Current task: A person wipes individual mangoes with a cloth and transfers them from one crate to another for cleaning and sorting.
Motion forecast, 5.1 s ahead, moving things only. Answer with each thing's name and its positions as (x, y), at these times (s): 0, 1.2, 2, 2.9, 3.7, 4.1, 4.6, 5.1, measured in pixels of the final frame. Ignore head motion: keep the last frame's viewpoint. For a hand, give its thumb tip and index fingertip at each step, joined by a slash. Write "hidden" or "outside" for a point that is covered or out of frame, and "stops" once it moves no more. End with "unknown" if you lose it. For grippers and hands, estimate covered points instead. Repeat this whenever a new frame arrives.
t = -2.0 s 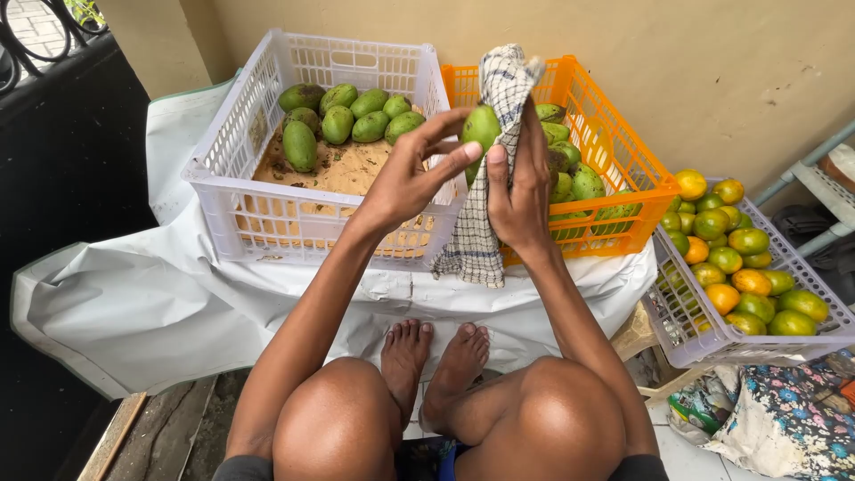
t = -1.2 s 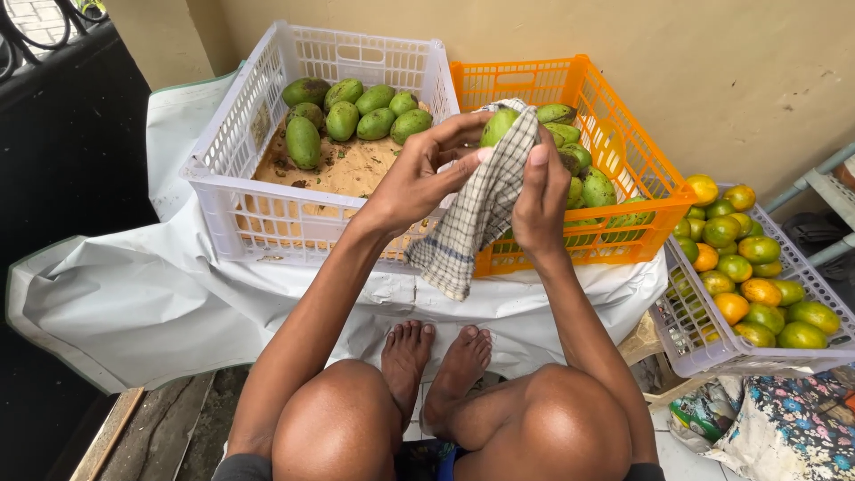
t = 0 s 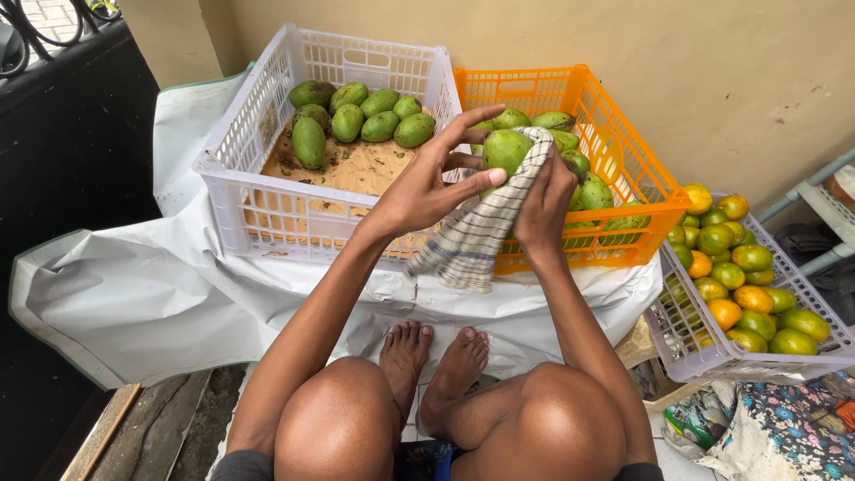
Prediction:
checkered cloth: (486, 220) (521, 209) (517, 220) (511, 228) (504, 214) (512, 214) (511, 217) (495, 211)
left hand: (503, 173)/(500, 101) (505, 182)/(512, 123) (508, 181)/(513, 128) (512, 187)/(522, 130) (510, 178)/(515, 119) (509, 175)/(513, 119) (510, 178)/(517, 127) (506, 158)/(501, 115)
right hand: (553, 148)/(518, 160) (549, 152)/(528, 174) (550, 149)/(508, 175) (516, 181)/(549, 140) (524, 156)/(529, 137) (549, 148)/(520, 175) (529, 156)/(525, 163) (542, 154)/(525, 155)

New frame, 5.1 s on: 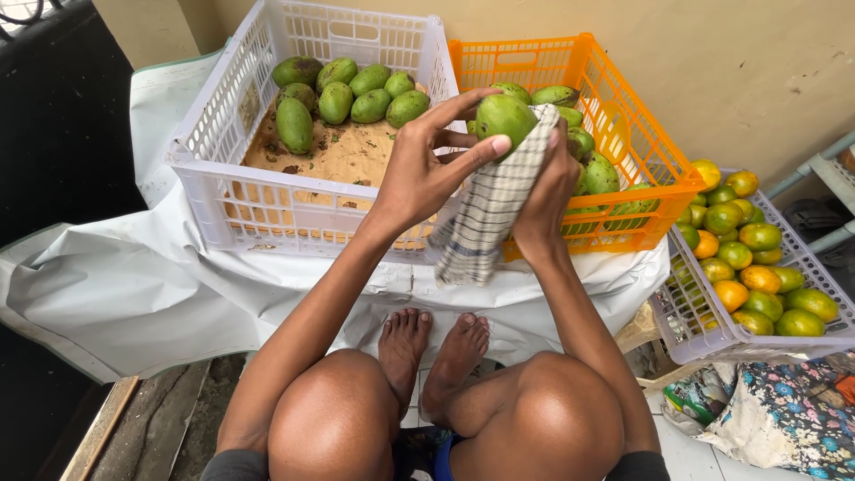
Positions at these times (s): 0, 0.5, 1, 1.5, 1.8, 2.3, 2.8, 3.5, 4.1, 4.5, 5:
checkered cloth: (494, 200) (510, 205) (483, 203) (482, 195) (518, 181) (496, 189) (488, 178) (496, 185) (499, 185) (510, 178) (486, 197)
green mango: (505, 124) (508, 143) (504, 132) (494, 109) (516, 121) (516, 123) (505, 114) (500, 136) (500, 139) (497, 139) (491, 138)
left hand: (506, 144)/(500, 95) (506, 173)/(511, 109) (509, 149)/(494, 106) (495, 125)/(485, 104) (514, 165)/(506, 85) (513, 158)/(512, 100) (489, 153)/(506, 74) (480, 164)/(505, 104) (497, 166)/(500, 107) (500, 170)/(495, 109) (492, 157)/(501, 104)
right hand: (546, 137)/(527, 138) (516, 153)/(532, 143) (531, 156)/(532, 106) (497, 144)/(515, 101) (525, 140)/(542, 118) (517, 131)/(525, 115) (498, 138)/(528, 97) (540, 124)/(528, 106) (524, 147)/(545, 113) (540, 124)/(567, 109) (506, 138)/(511, 115)

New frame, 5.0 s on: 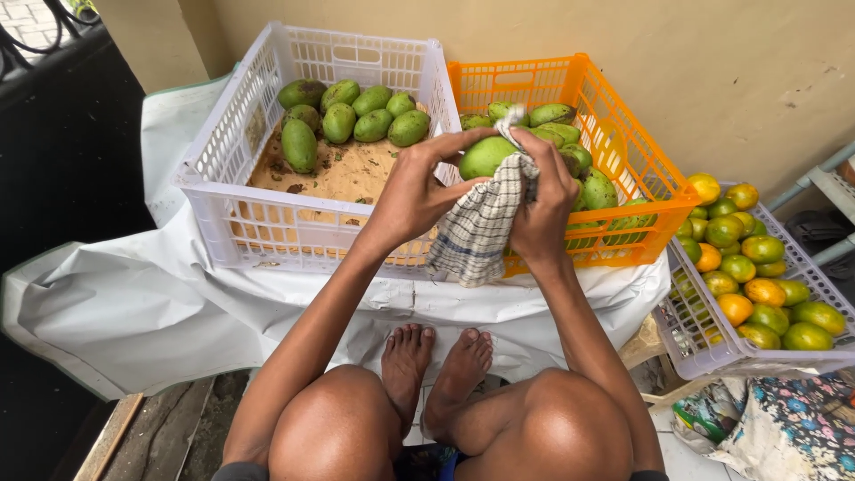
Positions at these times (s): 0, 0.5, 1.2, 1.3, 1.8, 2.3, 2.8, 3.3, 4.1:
checkered cloth: (484, 214) (491, 217) (516, 214) (504, 209) (532, 233) (489, 212) (491, 241) (505, 227) (536, 238)
green mango: (488, 158) (490, 150) (492, 147) (487, 148) (497, 178) (483, 141) (496, 171) (498, 149) (505, 174)
left hand: (488, 175)/(497, 125) (504, 168)/(494, 115) (501, 172)/(489, 111) (499, 171)/(485, 114) (510, 207)/(516, 141) (495, 156)/(478, 106) (509, 199)/(509, 134) (511, 179)/(495, 114) (516, 210)/(520, 136)
right hand: (502, 157)/(506, 135) (516, 159)/(522, 126) (529, 148)/(524, 141) (533, 145)/(524, 134) (526, 166)/(526, 156) (513, 147)/(517, 136) (548, 161)/(509, 137) (568, 145)/(515, 147) (567, 148)/(531, 138)

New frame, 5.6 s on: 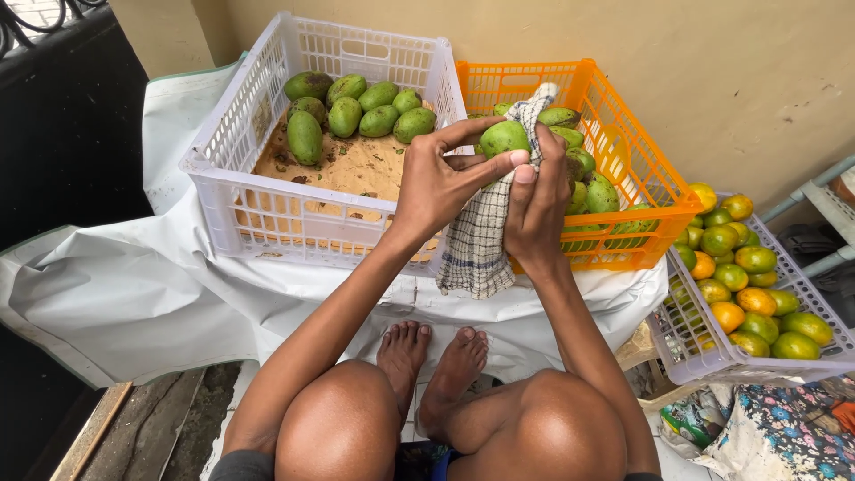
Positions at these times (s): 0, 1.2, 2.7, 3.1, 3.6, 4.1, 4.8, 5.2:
checkered cloth: (482, 220) (531, 247) (522, 232) (508, 228) (530, 219) (620, 189) (591, 208) (640, 205)
green mango: (505, 142) (551, 148) (527, 182) (522, 165) (508, 136) (495, 136) (499, 141) (492, 122)
left hand: (519, 160)/(503, 114) (549, 190)/(535, 121) (509, 187)/(545, 172) (520, 198)/(533, 143) (499, 166)/(498, 117) (502, 158)/(485, 110) (501, 160)/(482, 120) (491, 128)/(469, 115)
right hand: (538, 176)/(536, 124) (572, 154)/(588, 116) (558, 133)/(545, 146) (568, 154)/(539, 142) (604, 134)/(573, 173) (716, 136)/(715, 129) (663, 159)/(639, 142) (692, 145)/(687, 130)

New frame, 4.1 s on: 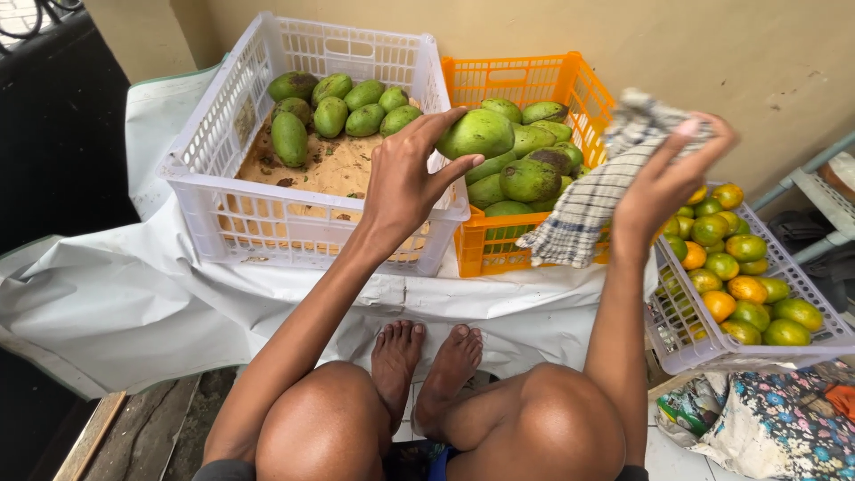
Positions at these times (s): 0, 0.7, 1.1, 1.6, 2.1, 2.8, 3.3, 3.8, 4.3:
checkered cloth: (604, 184) (577, 204) (626, 200) (705, 200) (658, 172) hidden hidden (626, 143) (585, 129)
green mango: (476, 135) (482, 139) (471, 120) (478, 79) (486, 83) (464, 86) (486, 101) (481, 129) (480, 125)
green mango with dark speckles: (530, 180) (530, 180) (530, 180) (530, 180) (530, 180) (530, 180) (532, 198) (563, 140) (517, 112)
left hand: (483, 157)/(465, 109) (483, 159)/(463, 118) (472, 127)/(450, 113) (484, 96)/(464, 73) (485, 112)/(475, 79) (460, 115)/(455, 80) (478, 126)/(472, 103) (455, 123)/(480, 126) (464, 142)/(482, 123)
right hand: (697, 129)/(697, 121) (647, 153)/(623, 136) (676, 137)/(670, 123) (720, 103)/(731, 95) (605, 196)/(598, 167) (597, 231)/(578, 178) (547, 229)/(528, 180) (573, 173)/(562, 126) (526, 130)/(515, 106)

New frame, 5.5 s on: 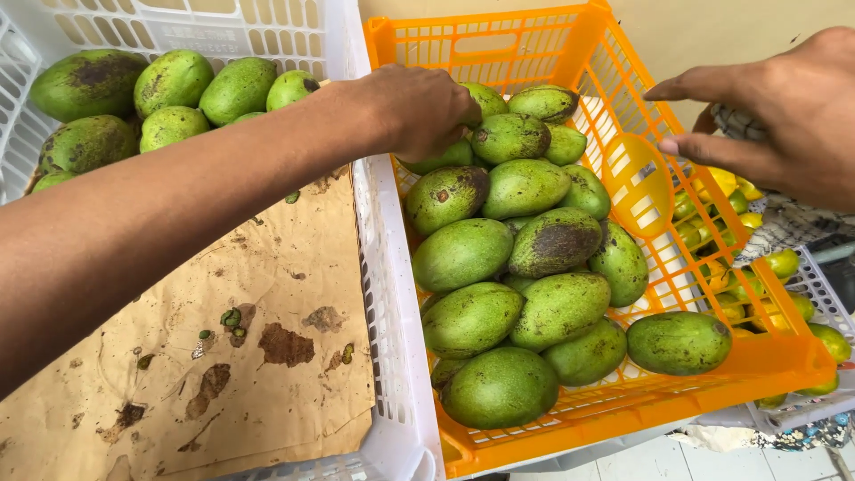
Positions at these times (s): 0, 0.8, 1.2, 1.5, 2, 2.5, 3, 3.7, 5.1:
checkered cloth: (768, 200) (705, 224) (615, 293) (555, 271) (636, 422) outside outside outside (811, 418)
oblong green mango: (53, 184) (53, 184) (53, 184) (53, 184) (121, 197) (136, 190) (122, 119) hidden (439, 382)
left hand: (468, 132)/(475, 124) (304, 97)/(351, 65) (119, 174)/(102, 200) (17, 156)/(54, 174) (95, 170)/(138, 171) (98, 244)/(124, 180) (145, 228)/(95, 30) unknown
right hand: (660, 146)/(651, 89) (611, 155)/(724, 105) (719, 172)/(747, 113) (660, 272)/(737, 235) (836, 350)/outside outside outside outside outside

